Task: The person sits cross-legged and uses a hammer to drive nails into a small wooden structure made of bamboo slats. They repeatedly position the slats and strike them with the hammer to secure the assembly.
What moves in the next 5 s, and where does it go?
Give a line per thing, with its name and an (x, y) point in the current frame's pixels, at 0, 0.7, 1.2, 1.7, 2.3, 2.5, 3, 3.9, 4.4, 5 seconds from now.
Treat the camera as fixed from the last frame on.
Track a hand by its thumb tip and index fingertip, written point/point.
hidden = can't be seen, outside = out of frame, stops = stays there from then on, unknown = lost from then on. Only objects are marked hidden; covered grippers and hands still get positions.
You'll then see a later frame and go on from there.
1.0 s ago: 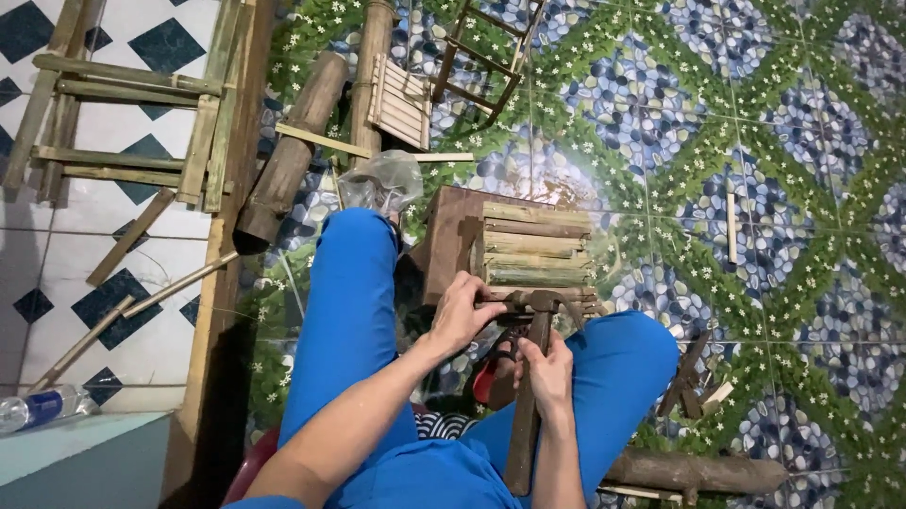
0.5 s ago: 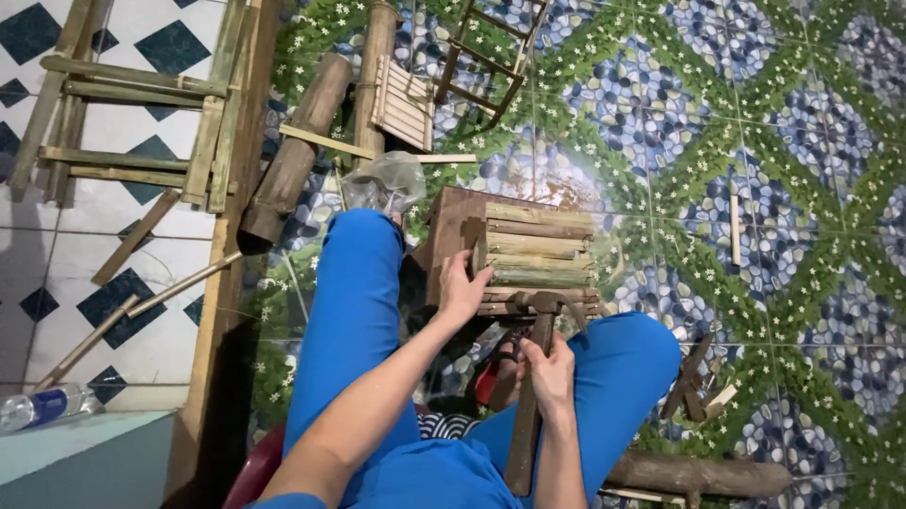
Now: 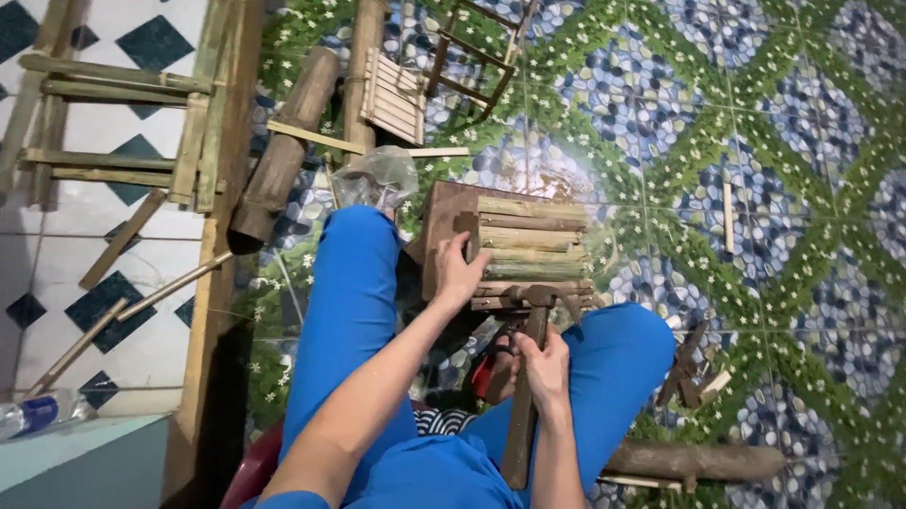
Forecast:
claw hammer with wooden handle: (529, 375) (527, 372) (532, 363) (520, 330) (513, 316) (516, 315) (520, 336) (603, 336) (605, 338) (594, 335)
small bamboo slat structure: (531, 252) (528, 255) (541, 263) (540, 270) (544, 269) (543, 268) (543, 269) (537, 282) (528, 278) (510, 271)
left hand: (490, 256)/(469, 236) (489, 218)/(482, 213) (485, 250)/(483, 230) (477, 248)/(481, 237) (469, 248)/(476, 238) (468, 246)/(476, 237) (470, 248)/(474, 238) (497, 273)/(473, 246) (494, 258)/(483, 240) (461, 218)/(459, 215)
right hand: (519, 334)/(518, 340) (522, 332)/(521, 332) (524, 322)/(519, 332) (510, 295)/(524, 275) (490, 281)/(507, 263) (500, 281)/(515, 259) (500, 299)/(510, 280) (624, 301)/(635, 302) (626, 301)/(636, 301) (611, 297)/(619, 296)

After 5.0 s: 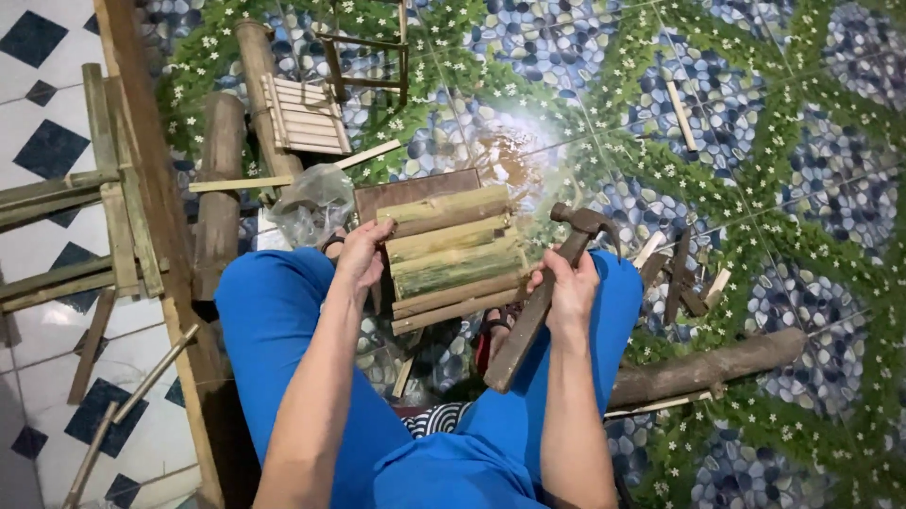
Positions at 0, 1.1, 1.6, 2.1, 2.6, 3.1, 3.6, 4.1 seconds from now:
claw hammer with wooden handle: (544, 294) (500, 258) (503, 262) (496, 268) stops
small bamboo slat structure: (450, 257) (419, 260) (425, 268) (425, 269) stops
left hand: (392, 220)/(390, 218) (449, 220)/(439, 191) (446, 232)/(455, 207) (438, 229)/(455, 208) (454, 226)/(454, 204) (461, 215)/(457, 209) stops
right hand: (548, 252)/(557, 248) (481, 228)/(477, 217) (489, 233)/(491, 208) (475, 250)/(481, 228) (492, 243)/(486, 232) (489, 239)/(488, 243) stops

